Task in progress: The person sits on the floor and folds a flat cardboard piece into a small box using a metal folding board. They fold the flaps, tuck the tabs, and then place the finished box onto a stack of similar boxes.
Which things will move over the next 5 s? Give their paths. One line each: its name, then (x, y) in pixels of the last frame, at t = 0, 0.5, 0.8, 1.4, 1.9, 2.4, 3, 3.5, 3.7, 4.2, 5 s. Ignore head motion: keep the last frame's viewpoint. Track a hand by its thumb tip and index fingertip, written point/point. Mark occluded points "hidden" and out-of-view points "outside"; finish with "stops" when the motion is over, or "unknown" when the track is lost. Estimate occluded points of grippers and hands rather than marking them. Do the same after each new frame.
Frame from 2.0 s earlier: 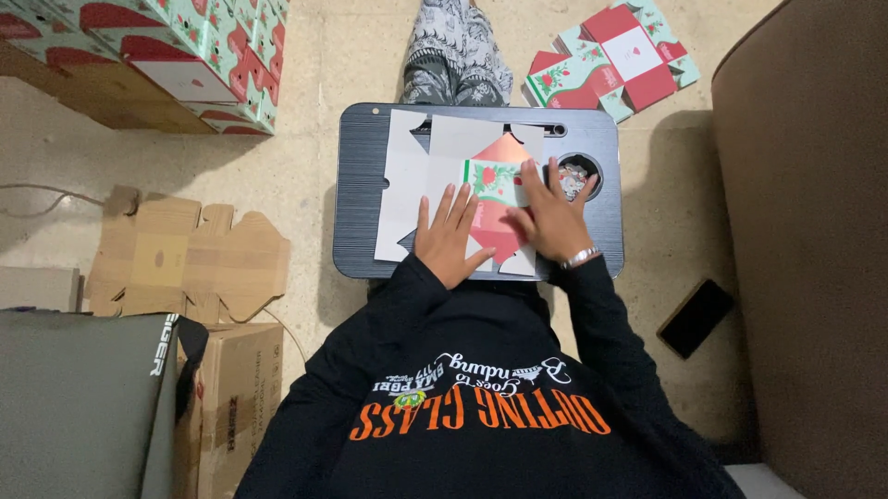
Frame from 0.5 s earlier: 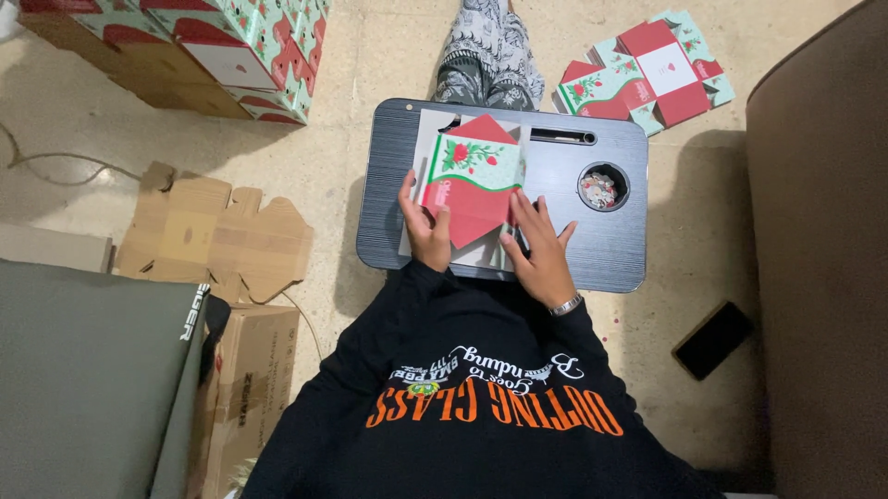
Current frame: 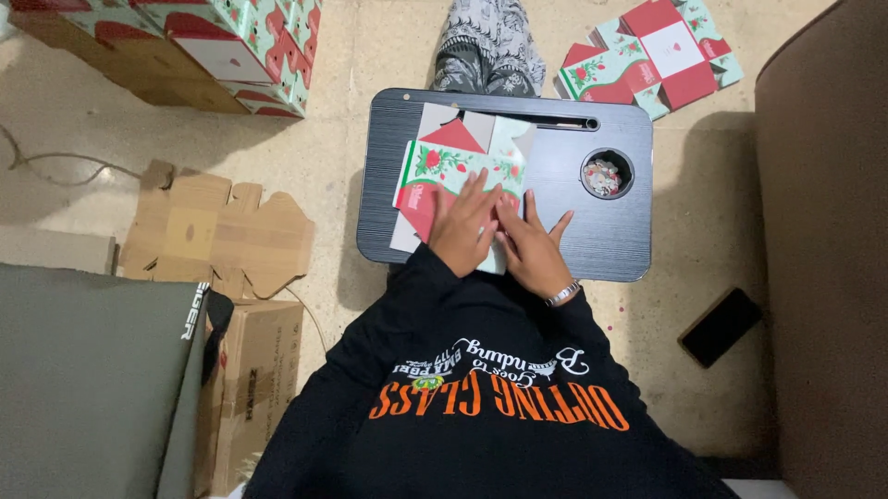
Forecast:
red and mint floral cardboard box blank: (461, 183) (463, 192) (465, 190) (469, 193) (458, 225) (491, 207) (489, 217) (479, 221) (465, 231) (462, 206) (470, 194)
left hand: (494, 221)/(502, 185) (501, 238)/(496, 193) (503, 238)/(497, 193) (492, 238)/(490, 181) (465, 203)/(456, 158) (472, 193)/(495, 168) (403, 244)/(401, 278) (378, 224)/(404, 239) (476, 277)/(485, 245) (512, 272)/(512, 208) (527, 261)/(528, 213)
right hand: (496, 235)/(496, 201) (500, 243)/(515, 245) (516, 215)/(528, 219) (533, 196)/(543, 193) (492, 279)/(508, 220) (508, 248)/(547, 215) (538, 202)/(582, 165) (557, 242)/(611, 193) (569, 245)/(597, 213) (556, 234)/(552, 223) (550, 247)/(545, 212)

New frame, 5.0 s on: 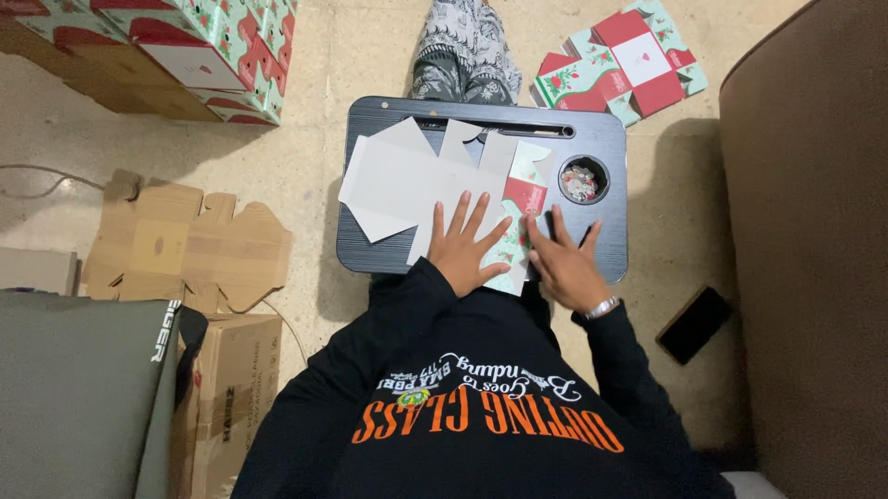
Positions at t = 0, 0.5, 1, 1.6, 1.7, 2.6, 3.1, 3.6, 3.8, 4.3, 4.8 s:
red and mint floral cardboard box blank: (451, 201) (447, 201) (450, 198) (478, 159) (485, 157) (484, 162) (487, 165) (481, 163) (481, 162) (477, 165) (485, 163)
left hand: (509, 267)/(509, 219) (509, 266)/(509, 218) (515, 258)/(488, 206) (488, 261)/(524, 228) (478, 264)/(517, 236) (496, 253)/(506, 221) (485, 259)/(503, 226) (479, 270)/(497, 225) stops
right hand: (531, 253)/(525, 218) (525, 199)/(534, 163) (510, 308)/(521, 252) (517, 275)/(531, 244) (527, 257)/(549, 223) (486, 280)/(499, 243) (498, 281)/(541, 226) (471, 280)/(504, 220) (488, 274)/(510, 218) (482, 265)/(492, 233) (510, 221)/(523, 183)

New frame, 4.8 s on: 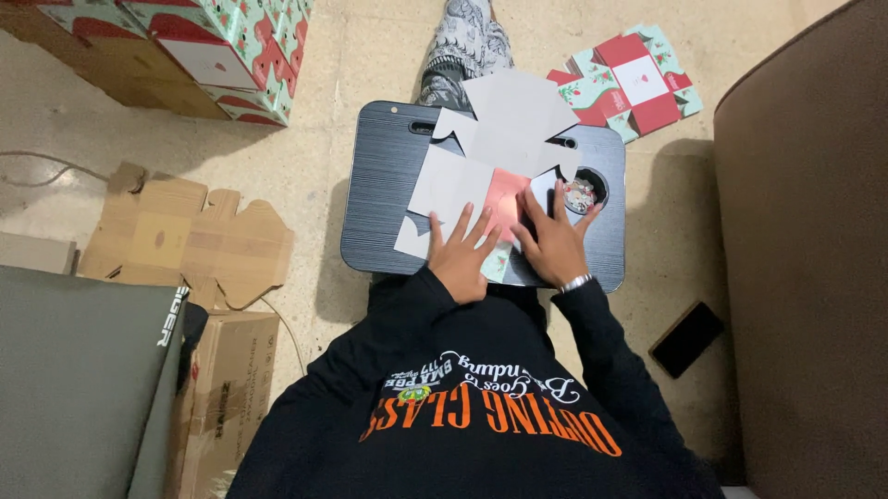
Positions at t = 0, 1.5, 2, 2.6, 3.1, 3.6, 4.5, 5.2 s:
red and mint floral cardboard box blank: (488, 169) (475, 187) (481, 201) (481, 207) (462, 207) (444, 220) (438, 224) (436, 220)
left hand: (479, 275)/(499, 228) (506, 293)/(513, 229) (498, 297)/(509, 243) (498, 293)/(503, 244) (507, 301)/(498, 240) (508, 281)/(492, 232) (501, 297)/(510, 246) (503, 288)/(509, 246)
right hand: (510, 226)/(524, 190) (546, 252)/(553, 254) (510, 253)/(519, 224) (520, 247)/(521, 243) (510, 273)/(522, 243) (511, 299)/(506, 268) (515, 249)/(517, 233) (534, 240)/(565, 216)

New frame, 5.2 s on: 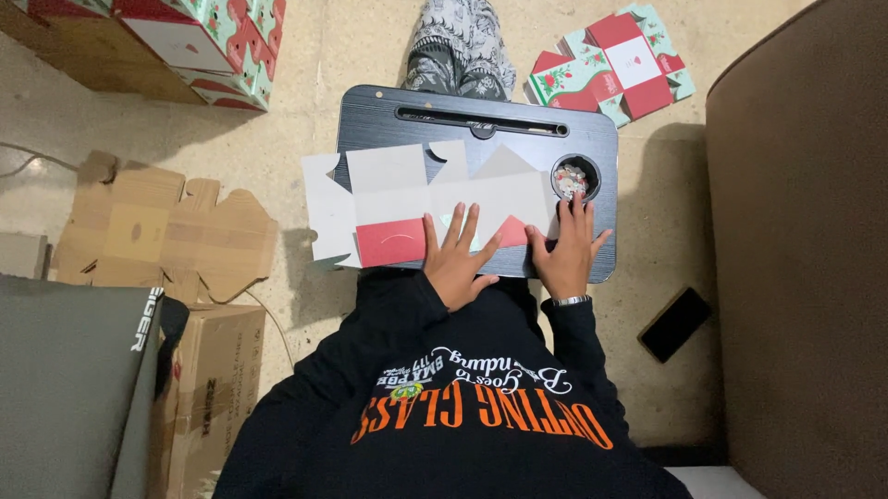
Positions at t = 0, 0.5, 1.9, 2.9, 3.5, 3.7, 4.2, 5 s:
red and mint floral cardboard box blank: (427, 208) (427, 153) (481, 141) (527, 161) (528, 180) (523, 178) (513, 183) (513, 183)
left hand: (497, 278)/(502, 235) (493, 255)/(467, 216) (455, 240)/(455, 203) (481, 236)/(455, 197) (465, 246)/(449, 203) (456, 246)/(444, 202) (511, 300)/(523, 247) (506, 301)/(507, 229)
right hand: (528, 228)/(560, 203) (494, 254)/(504, 235) (501, 253)/(503, 242) (467, 312)/(464, 288) (493, 285)/(499, 268) (481, 278)/(491, 265) (481, 281)/(484, 237) (504, 249)/(517, 224)

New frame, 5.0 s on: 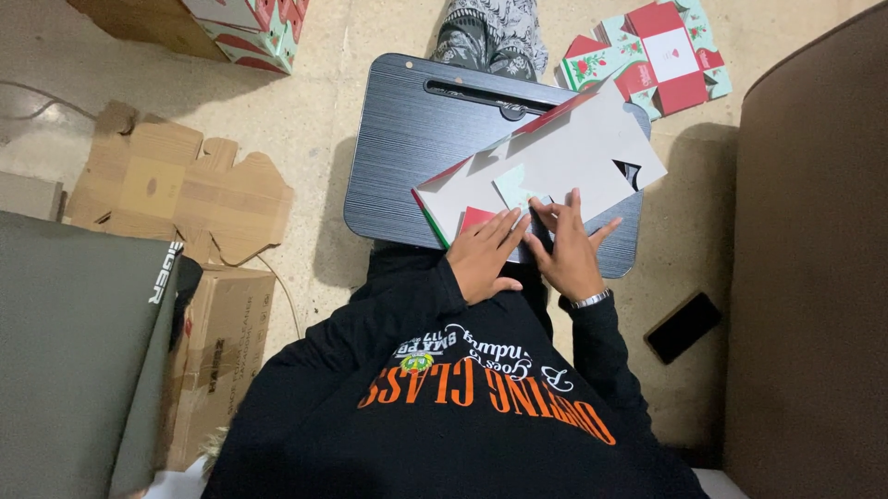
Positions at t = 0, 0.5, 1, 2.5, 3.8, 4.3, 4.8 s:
red and mint floral cardboard box blank: (541, 169) (545, 169) (518, 187) (500, 187) (454, 197) (453, 199) (449, 212)
left hand: (521, 289)/(530, 216) (515, 288)/(530, 227) (508, 279)/(513, 220) (504, 278)/(512, 218) (491, 267)/(517, 212) (505, 277)/(515, 220) (509, 283)/(536, 234)
right hand: (525, 236)/(542, 212) (529, 232)/(547, 209) (524, 252)/(531, 226) (511, 243)/(522, 200) (501, 261)/(490, 209) (547, 280)/(545, 243) (556, 220)/(578, 206)

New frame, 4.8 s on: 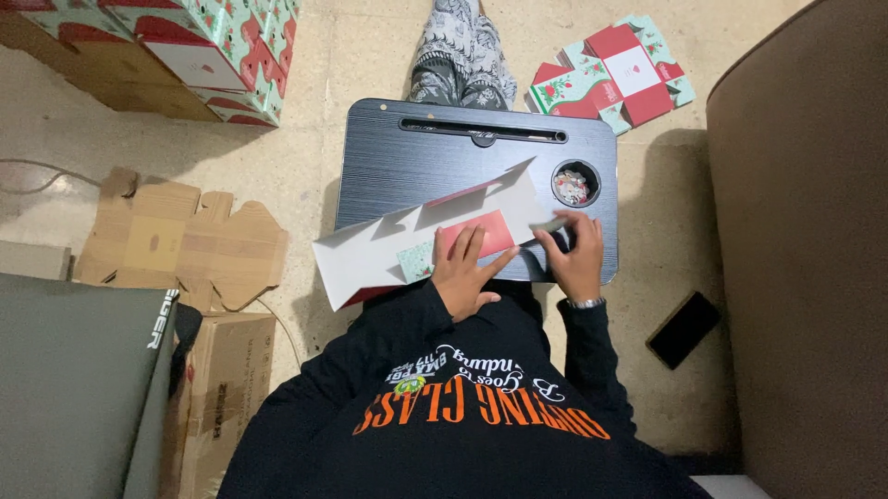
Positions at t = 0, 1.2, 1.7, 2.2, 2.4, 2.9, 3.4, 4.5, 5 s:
red and mint floral cardboard box blank: (433, 236) (437, 227) (447, 199) (443, 201) (442, 198) (442, 198) (476, 189) (482, 192) (489, 198)
left hand: (498, 298)/(517, 247) (501, 292)/(518, 242) (487, 260)/(493, 225) (461, 232)/(443, 195) (462, 235)/(452, 202) (461, 233)/(462, 220) (488, 234)/(510, 221) (478, 240)/(513, 228) (475, 247)/(513, 238)
right hand: (535, 232)/(554, 217) (553, 227)/(550, 209) (551, 224)/(554, 223) (527, 227)/(529, 223) (522, 225)/(522, 219) (518, 229)/(520, 219) (608, 238)/(586, 224) (595, 220)/(576, 209) (618, 213)/(597, 194)

